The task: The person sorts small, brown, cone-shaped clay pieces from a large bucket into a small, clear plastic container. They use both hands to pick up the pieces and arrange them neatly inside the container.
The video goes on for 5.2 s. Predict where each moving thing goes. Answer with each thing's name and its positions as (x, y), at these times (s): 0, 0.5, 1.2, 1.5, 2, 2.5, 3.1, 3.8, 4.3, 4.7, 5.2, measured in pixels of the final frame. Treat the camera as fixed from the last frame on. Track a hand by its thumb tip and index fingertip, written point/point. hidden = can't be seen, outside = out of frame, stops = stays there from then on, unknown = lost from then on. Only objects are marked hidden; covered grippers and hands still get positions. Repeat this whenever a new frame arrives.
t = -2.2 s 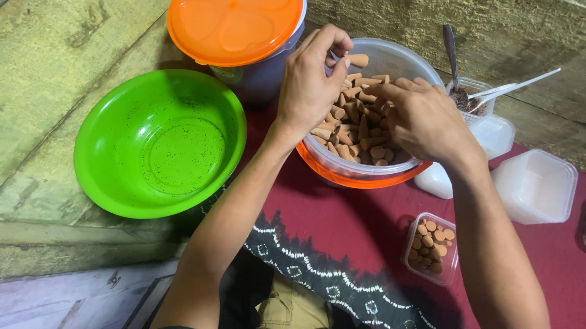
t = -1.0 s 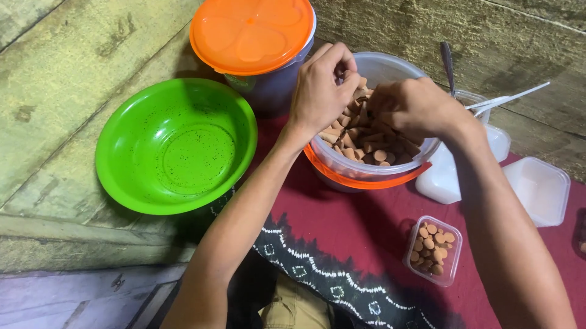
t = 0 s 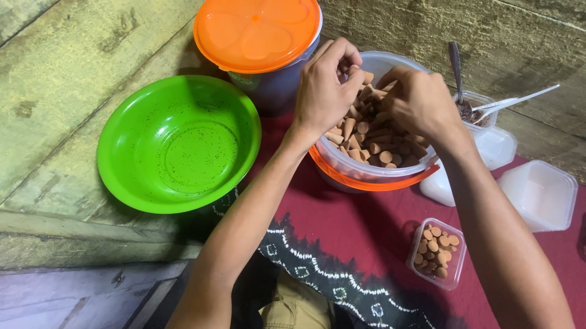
brown clay cone: (365, 77) (367, 77) (373, 76) (377, 75) (369, 68) (370, 72) (374, 87) (374, 87) hidden hidden hidden
left hand: (353, 68)/(355, 68) (352, 68)/(355, 69) (365, 63)/(367, 62) (366, 64)/(372, 61) (358, 60)/(361, 59) (359, 66)/(365, 62) (362, 79)/(370, 76) (362, 77)/(368, 76) (359, 104)/(365, 112) (368, 141)/(370, 135) (376, 122)/(384, 123)
right hand: (406, 99)/(381, 89) (367, 116)/(357, 109) (371, 122)/(359, 110) (331, 138)/(337, 124) (356, 128)/(348, 114) (386, 119)/(369, 121) (372, 129)/(359, 100) (376, 128)/(378, 124) (408, 106)/(401, 94) (418, 100)/(407, 91) (408, 110)/(401, 102)

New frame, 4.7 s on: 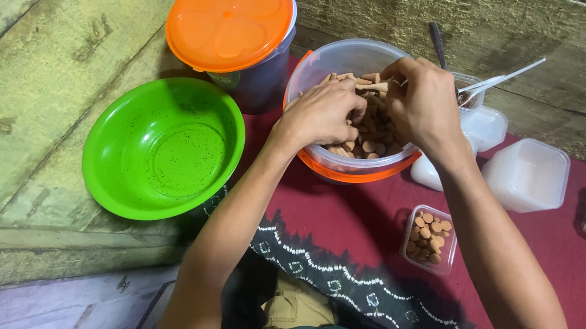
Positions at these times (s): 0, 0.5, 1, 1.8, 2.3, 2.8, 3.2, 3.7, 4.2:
left hand: (350, 133)/(352, 126) (357, 112)/(365, 112) (345, 73)/(353, 69) (356, 130)/(360, 115) (342, 123)/(355, 125) (340, 102)/(340, 83) (322, 89)/(336, 76) (348, 112)/(363, 98) (356, 107)/(359, 100)
right hand: (398, 87)/(386, 77) (388, 98)/(381, 90) (378, 98)/(375, 77) (389, 70)/(394, 66) stops

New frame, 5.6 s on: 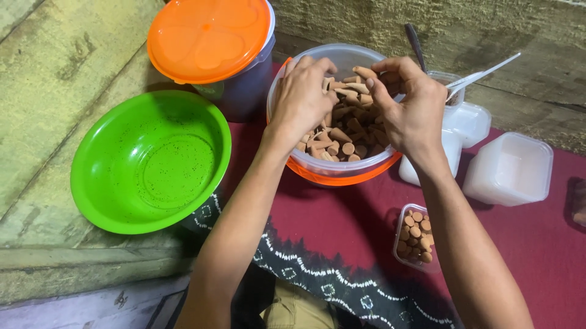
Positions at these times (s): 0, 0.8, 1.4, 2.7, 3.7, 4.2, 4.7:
left hand: (323, 96)/(335, 72) (332, 144)/(341, 133) (331, 121)/(341, 91) (320, 115)/(330, 103) (317, 108)/(330, 77) (325, 122)/(327, 124) (332, 121)/(335, 114)

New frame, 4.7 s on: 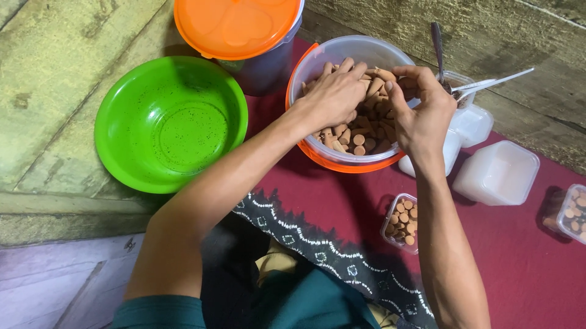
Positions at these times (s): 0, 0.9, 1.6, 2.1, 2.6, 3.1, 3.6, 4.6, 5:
brown clay cone: (385, 76) (400, 67) (411, 64) (407, 66) (407, 68) (441, 153) (454, 229) (420, 242) (419, 246)
brown clay cone: hidden hidden hidden hidden (338, 94) (417, 173) (408, 234) stops
left hand: (345, 110)/(350, 103) (350, 100)/(354, 99) (351, 100)/(354, 97) (352, 106)/(365, 84) (352, 94)/(356, 93) (413, 170)/(418, 165) (406, 228)/(412, 227) (407, 228)/(411, 225) (410, 236)/(409, 234)
right hand: (391, 81)/(394, 72) (405, 73)/(408, 62) (416, 72)/(418, 60) (412, 73)/(415, 61) (410, 74)/(413, 70) (443, 163)/(451, 148) (452, 236)/(461, 232) (421, 251)/(425, 237) (418, 253)/(419, 245)

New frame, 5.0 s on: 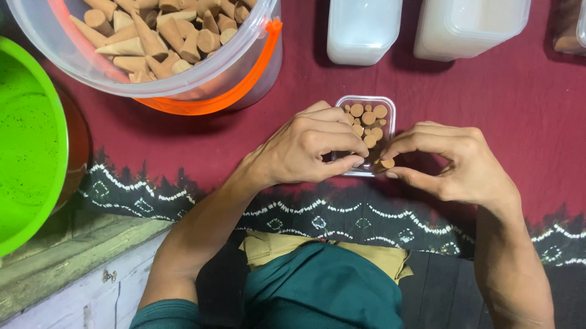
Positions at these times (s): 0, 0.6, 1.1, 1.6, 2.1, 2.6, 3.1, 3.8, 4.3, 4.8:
brown clay cone: (385, 164) (378, 164) (372, 162) (371, 163) (365, 164) (365, 165) (370, 166) (367, 165) stops
brown clay cone: (359, 159) hidden hidden hidden (352, 162) hidden hidden hidden hidden (347, 160)
left hand: (366, 156)/(363, 154) (370, 161)/(368, 159) (364, 152)/(362, 152) (363, 152)/(362, 150) (358, 144)/(355, 145) (361, 149)/(356, 149) (363, 163)/(364, 157) (367, 155)/(360, 153) (359, 163)/(359, 164) (362, 153)/(363, 140)
right hand: (387, 173)/(384, 162) (377, 174)/(378, 163) (370, 174)/(373, 157) (371, 177)/(371, 157) (374, 179)/(367, 163) (374, 181)/(377, 169) stops

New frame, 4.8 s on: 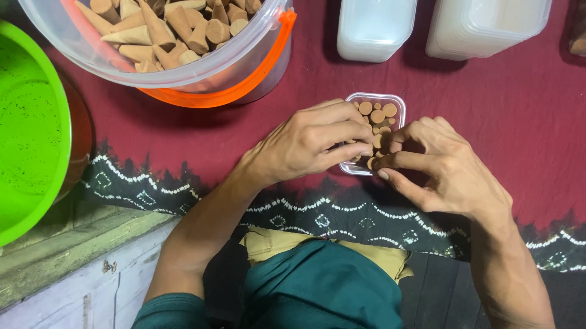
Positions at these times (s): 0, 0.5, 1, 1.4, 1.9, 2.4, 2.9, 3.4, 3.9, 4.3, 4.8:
left hand: (371, 151)/(372, 139) (372, 157)/(356, 159) (370, 156)/(372, 150) (365, 167)/(367, 161) (354, 157)/(364, 164) (354, 160)/(360, 167) (347, 159)/(358, 164) (345, 158)/(356, 163) (340, 151)/(343, 157) (343, 150)/(349, 154) (358, 118)/(352, 115)
right hand: (383, 178)/(386, 165) (384, 176)/(387, 168) (384, 177)/(386, 166) (383, 178)/(386, 170) (385, 177)/(383, 168) (386, 177)/(386, 168) (409, 166)/(398, 160) (403, 164)/(392, 155) (406, 161)/(397, 161) (406, 153)/(392, 141) (395, 128)/(402, 110)

